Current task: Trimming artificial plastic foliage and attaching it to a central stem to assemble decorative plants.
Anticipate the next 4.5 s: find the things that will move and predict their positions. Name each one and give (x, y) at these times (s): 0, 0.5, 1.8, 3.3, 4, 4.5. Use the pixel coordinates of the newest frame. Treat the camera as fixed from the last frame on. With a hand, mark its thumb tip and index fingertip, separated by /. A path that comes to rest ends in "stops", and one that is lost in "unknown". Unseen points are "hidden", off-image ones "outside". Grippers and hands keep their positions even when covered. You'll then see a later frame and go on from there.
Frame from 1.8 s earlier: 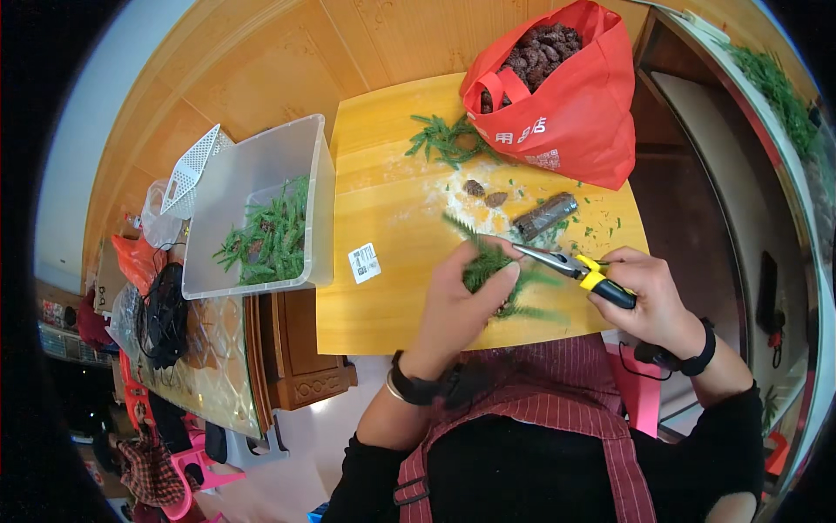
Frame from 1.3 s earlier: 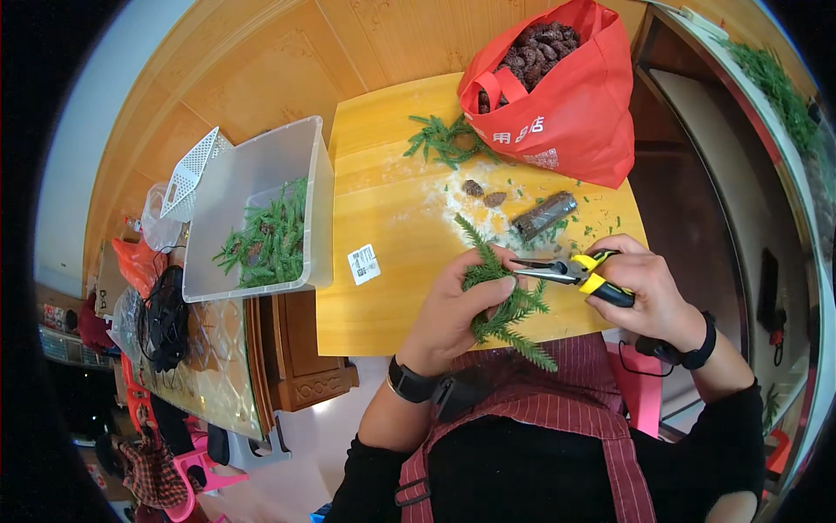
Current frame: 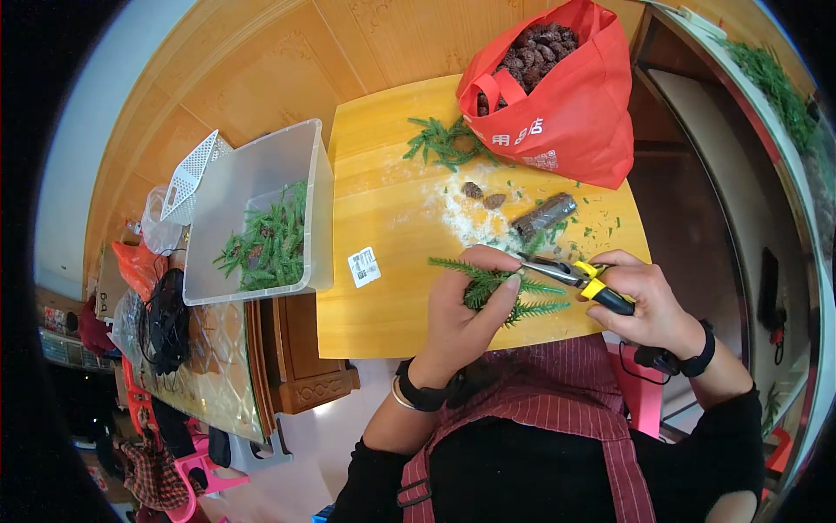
yellow and black needle-nose pliers: (584, 277) (590, 278) (592, 286) (595, 320) (586, 270) (589, 268)
left hand: (513, 282)/(512, 265) (507, 284)/(509, 267) (507, 290)/(499, 270) (505, 310)/(502, 288) (504, 297)/(498, 274) (502, 293)/(496, 270)
right hand: (596, 315)/(596, 300) (600, 309)/(607, 300) (604, 313)/(623, 305) (636, 333)/(649, 364) (601, 296)/(612, 278) (603, 289)/(614, 277)

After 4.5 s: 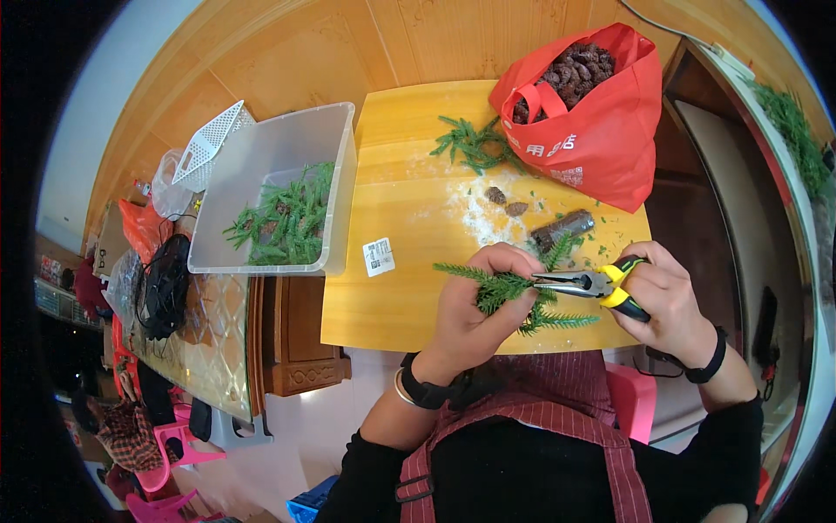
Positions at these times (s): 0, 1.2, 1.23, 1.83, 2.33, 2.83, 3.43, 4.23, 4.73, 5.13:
yellow and black needle-nose pliers: (606, 284) (610, 290) (611, 289) (604, 280) (602, 280) (582, 217) (600, 186) (603, 189) (600, 191) (594, 201)
small green wreath with pine cone: (515, 293) (522, 298) (523, 298) (522, 298) (523, 279) (528, 262) (526, 254) (532, 262) (533, 261) (524, 266)
left hand: (527, 296)/(524, 274) (531, 297)/(529, 283) (531, 297)/(530, 282) (532, 305)/(526, 278) (523, 294)/(521, 259) (525, 275)/(517, 243) (513, 258)/(498, 237) (516, 272)/(508, 249) (507, 274)/(506, 243) (509, 272)/(508, 252)
right hand: (617, 305)/(628, 295) (616, 310)/(629, 298) (615, 309)/(628, 298) (615, 296)/(630, 288) (609, 307)/(619, 295) (559, 295)/(580, 250) (569, 242)/(586, 244) (572, 245)/(589, 247) (567, 246)/(584, 245) (552, 259)/(583, 258)

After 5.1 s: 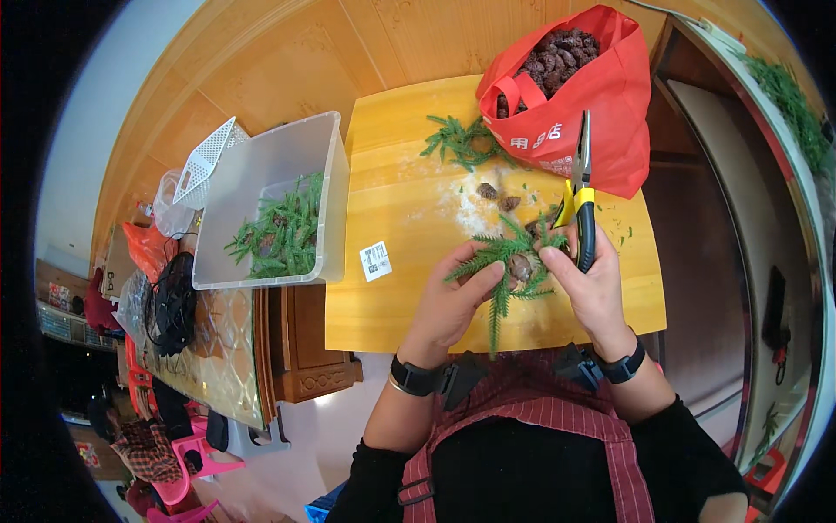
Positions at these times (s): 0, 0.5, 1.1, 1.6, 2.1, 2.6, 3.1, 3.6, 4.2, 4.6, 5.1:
yellow and black needle-nose pliers: (580, 191) (570, 202) (555, 199) (547, 202) (549, 204) (550, 201) (554, 223) (611, 263) (622, 255) stops
small green wreath with pine cone: (516, 261) (512, 261) (515, 262) (509, 265) (505, 259) (504, 258) (300, 227) (286, 241) stops
small green foliage ring: (451, 135) (451, 135) (451, 135) (451, 135) (451, 135) (451, 135) (451, 135) (451, 135) (453, 137) (461, 164) (502, 239)
left hand: (499, 270)/(498, 249) (507, 270)/(499, 249) (511, 277)/(506, 251) (503, 272)/(500, 251) (493, 266)/(491, 242) (494, 267)/(496, 242) (293, 216)/(289, 207) (419, 168)/(426, 155) (458, 156)/(456, 154) (436, 177)/(447, 164) (467, 247)/(478, 224)
right hand: (540, 254)/(573, 250) (530, 269)/(546, 235) (531, 263)/(546, 246) (529, 263)/(536, 238) (526, 268)/(532, 238) (532, 268)/(535, 240) (548, 290)/(549, 270) (628, 293)/(636, 293) (626, 302)/(634, 283) (597, 263)/(594, 243) (524, 238)/(522, 214)

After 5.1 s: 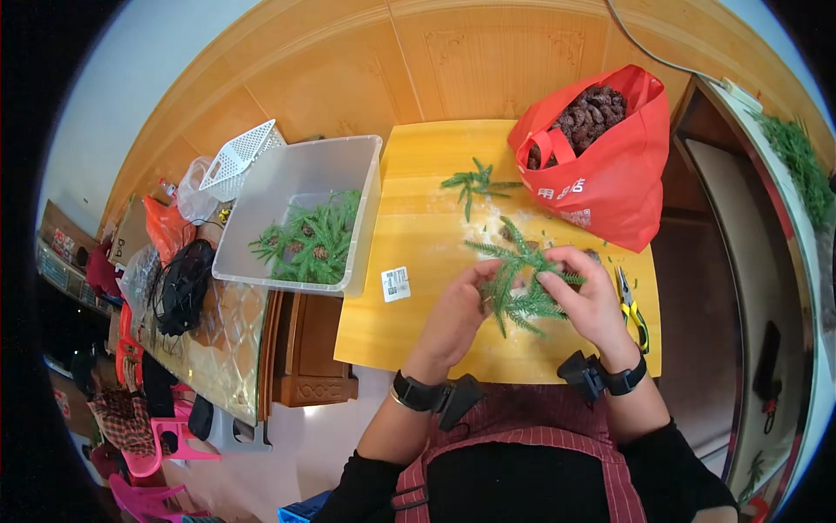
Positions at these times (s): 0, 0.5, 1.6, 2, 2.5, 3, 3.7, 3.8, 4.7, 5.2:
yellow and black needle-nose pliers: (630, 306) (630, 306) (625, 304) (643, 310) (577, 321) (564, 312) (559, 308) (557, 307) (593, 274) (590, 256)
small green foliage ring: (521, 278) (512, 297) (536, 308) (526, 297) (522, 294) (529, 300) (530, 306) (529, 306) (520, 283) (551, 288)
left hand: (490, 282)/(501, 262) (530, 315)/(517, 265) (534, 302)/(526, 284) (522, 288)/(511, 276) (523, 294)/(511, 281) (526, 304)/(521, 297) (525, 313)/(520, 307) (523, 314)/(521, 306) (520, 309)/(509, 278) (550, 341)/(541, 271)
right hand: (542, 280)/(541, 258) (537, 304)/(534, 268) (623, 340)/(640, 304) (651, 346)/(639, 358) (586, 362)/(580, 343) (565, 350)/(574, 334) (565, 340)/(574, 325) (562, 338)/(571, 326) (579, 319)/(573, 301) (549, 315)/(567, 295)

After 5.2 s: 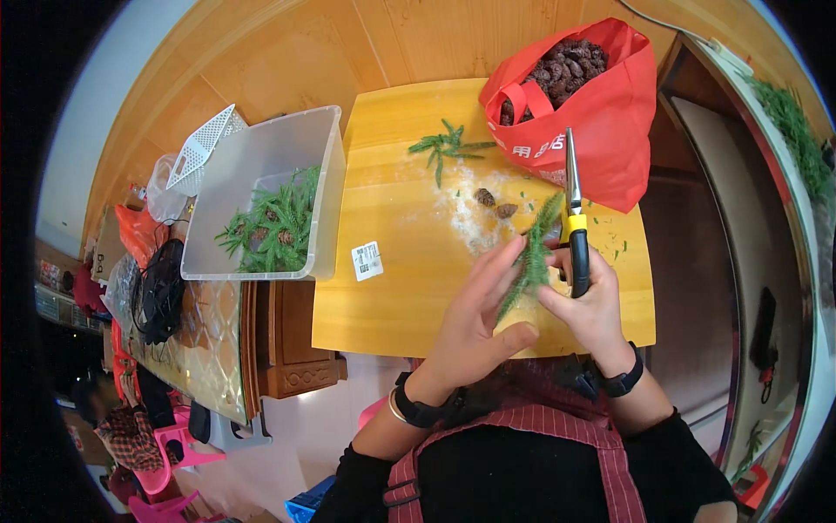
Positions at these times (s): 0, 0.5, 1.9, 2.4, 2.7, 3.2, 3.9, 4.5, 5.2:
yellow and black needle-nose pliers: (576, 220) (569, 227) (579, 238) (641, 261) (628, 261) stops
small green foliage ring: (533, 259) (547, 278) (535, 305) (424, 276) (410, 262) stops
small brown pine cone: (507, 211) (507, 211) (507, 211) (507, 211) (507, 211) (500, 211) (492, 212) (465, 223) (509, 246)
left hand: (536, 321)/(521, 240) (518, 276)/(518, 232) (524, 297)/(522, 272) (418, 264)/(401, 253) (481, 232)/(472, 194) (502, 216)/(503, 210) (492, 220)/(487, 208) (449, 229)/(448, 218) (513, 270)/(499, 224)
right hand: (533, 288)/(553, 264) (560, 298)/(582, 292) (566, 304)/(582, 295) (636, 294)/(648, 292) (627, 301)/(637, 291) (546, 254)/(548, 239) (518, 236)/(519, 233) (506, 232)/(505, 228) (551, 269)/(569, 265)

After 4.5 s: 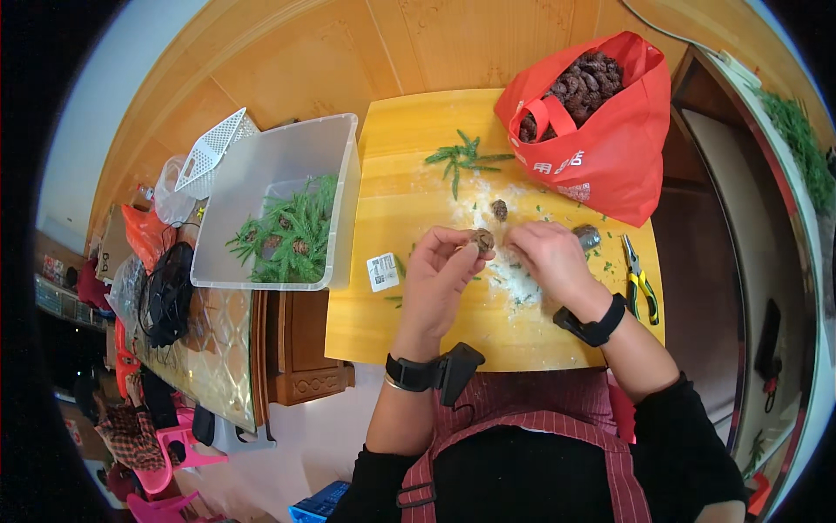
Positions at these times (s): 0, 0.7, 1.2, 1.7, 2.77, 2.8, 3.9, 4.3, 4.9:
small brown pine cone: (482, 241) (527, 267) (536, 273) (535, 275) (534, 278) (535, 278) (549, 325) (555, 317) (552, 315)
thin brown wire piece: hidden (559, 285) (559, 280) (548, 277) (514, 270) (511, 270) (561, 323) (552, 296) (553, 302)
left hand: (465, 246)/(465, 235) (530, 288)/(517, 243) (537, 298)/(524, 251) (505, 266)/(522, 250) (505, 271)/(519, 259) (505, 272)/(519, 260) (530, 303)/(550, 273) (544, 315)/(557, 294) (542, 313)/(552, 300)
right hand: (519, 248)/(519, 244) (567, 287)/(585, 284) (565, 284)/(581, 282) (556, 287)/(570, 285) (553, 279)/(562, 276) (553, 279)/(562, 275) (558, 348)/(528, 293) (566, 334)/(554, 298) (554, 320)/(561, 298)

